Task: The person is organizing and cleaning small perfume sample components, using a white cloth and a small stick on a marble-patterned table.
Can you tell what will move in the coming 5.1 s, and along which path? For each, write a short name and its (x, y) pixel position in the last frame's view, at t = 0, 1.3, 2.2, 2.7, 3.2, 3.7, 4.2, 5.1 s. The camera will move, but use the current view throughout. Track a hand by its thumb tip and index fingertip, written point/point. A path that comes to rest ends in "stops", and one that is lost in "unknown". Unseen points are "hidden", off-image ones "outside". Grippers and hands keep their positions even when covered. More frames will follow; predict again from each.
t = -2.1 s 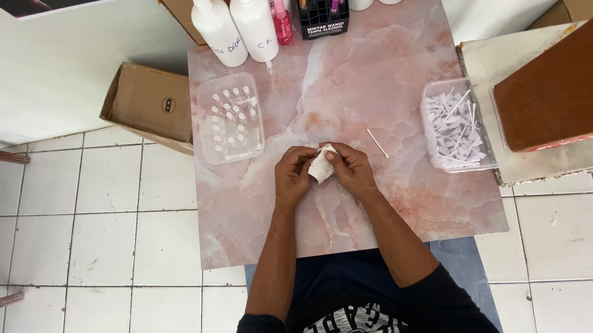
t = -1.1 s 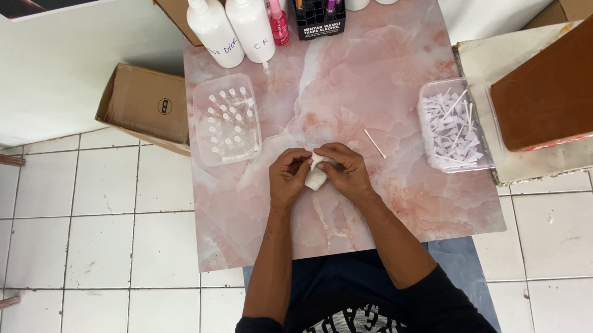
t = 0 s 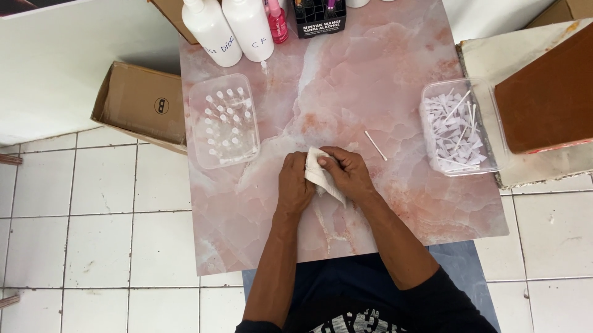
white cloth: (321, 174) (320, 183) (324, 187) (322, 186) (322, 181) (325, 185) (319, 184) (324, 182)
left hand: (311, 161)/(313, 161) (306, 159)/(312, 164) (314, 160)/(319, 155) (318, 162)/(316, 151) (322, 166)/(319, 157) (318, 166)/(319, 151) (316, 162)/(309, 157) (309, 159)/(310, 157)

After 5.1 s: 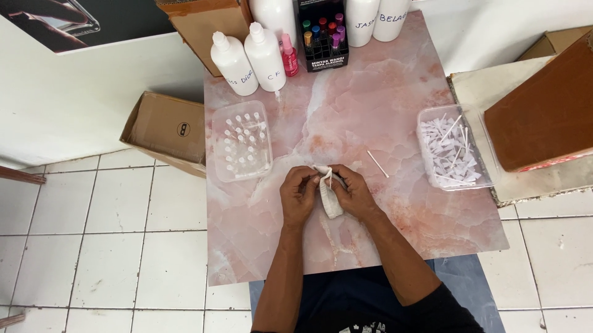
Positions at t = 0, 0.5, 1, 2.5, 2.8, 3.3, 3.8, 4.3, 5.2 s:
white cloth: (330, 196) (329, 193) (324, 195) (326, 183) (329, 183) (323, 187) (326, 189) (325, 183) (331, 177)
left hand: (317, 175)/(317, 173) (316, 173)/(319, 177) (317, 171)/(315, 190) (302, 170)/(310, 185) (315, 172)/(318, 186) (313, 175)/(317, 186) (314, 170)/(318, 178) (325, 180)/(323, 172) (312, 172)/(305, 163)
right hand: (326, 178)/(319, 172) (330, 179)/(328, 170) (322, 187)/(316, 179) (329, 175)/(328, 176) (331, 175)/(326, 167) (323, 183)/(317, 175) (321, 183)/(318, 175) (331, 177)/(324, 167) (344, 164)/(342, 163)

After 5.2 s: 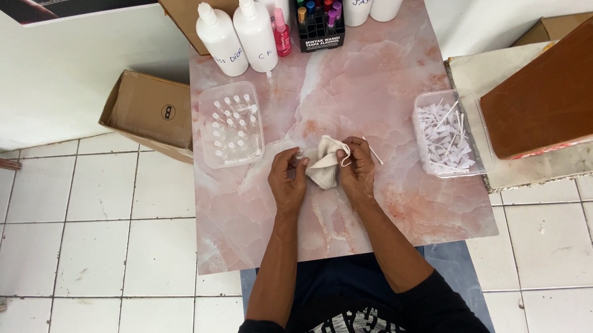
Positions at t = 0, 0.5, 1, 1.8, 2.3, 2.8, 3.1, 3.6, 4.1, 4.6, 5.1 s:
white cloth: (325, 163) (329, 103) (317, 138) (318, 139) (303, 144) (306, 150) stops
small clear glass vial: (299, 157) (287, 156) (295, 157) (301, 153) (302, 146) (304, 150) (308, 148) (313, 149) (303, 147) (304, 142) (307, 142)
white cotton swab: (373, 151) (373, 151) (373, 151) (373, 151) (373, 151) (365, 145) (333, 145) (328, 147) (315, 142) stops
left hand: (305, 158)/(298, 148) (293, 157)/(288, 148) (301, 158)/(293, 149) (307, 155)/(301, 148) (309, 144)/(304, 136) (314, 149)/(306, 140) (314, 149)/(310, 139) (319, 152)/(316, 139) (309, 149)/(305, 132) stops
right hand: (339, 150)/(337, 148) (351, 85)/(347, 77) (343, 163)/(354, 144) (353, 151)/(352, 142) (324, 166)/(318, 158) (381, 149)/(377, 148) (345, 146)/(342, 147) (339, 146)/(334, 148) (329, 141)/(327, 135) (317, 143)/(315, 141) (316, 145)/(310, 146)

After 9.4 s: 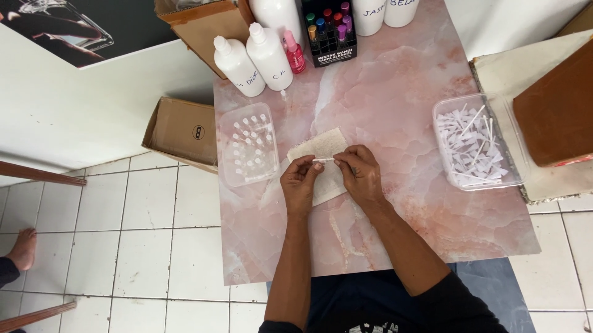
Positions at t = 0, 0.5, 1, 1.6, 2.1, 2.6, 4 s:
small clear glass vial: (318, 161) (326, 169) (325, 164) (327, 165) (329, 165) (325, 163) (321, 165)
white cotton swab: (327, 160) (342, 161) (345, 154) (342, 163) (346, 164) (340, 156) (331, 165)
left hand: (321, 164)/(315, 156) (337, 170)/(334, 157) (330, 169)/(325, 155) (328, 170)/(324, 156) (327, 168)/(327, 157) (330, 169)/(324, 160) (326, 173)/(315, 157)
right hand: (338, 156)/(334, 157) (344, 158)/(348, 140) (343, 157)/(342, 152) (339, 163)/(343, 156) (345, 163)/(342, 154) (355, 153)/(346, 141) (343, 164)/(340, 165)

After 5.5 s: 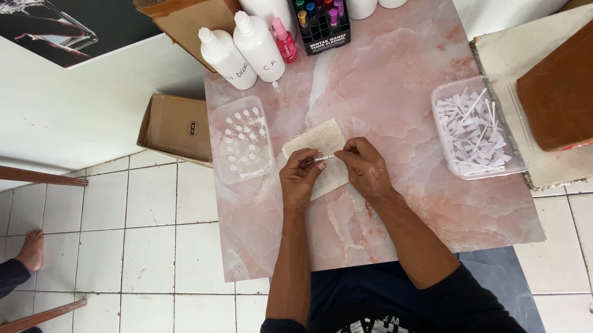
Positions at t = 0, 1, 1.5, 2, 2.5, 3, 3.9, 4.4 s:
left hand: (325, 163)/(315, 151) (320, 158)/(317, 150) (321, 160)/(317, 149) (314, 159)/(310, 151) (306, 156)/(313, 141) (311, 158)/(319, 151) (320, 163)/(322, 154) (316, 157)/(326, 153)

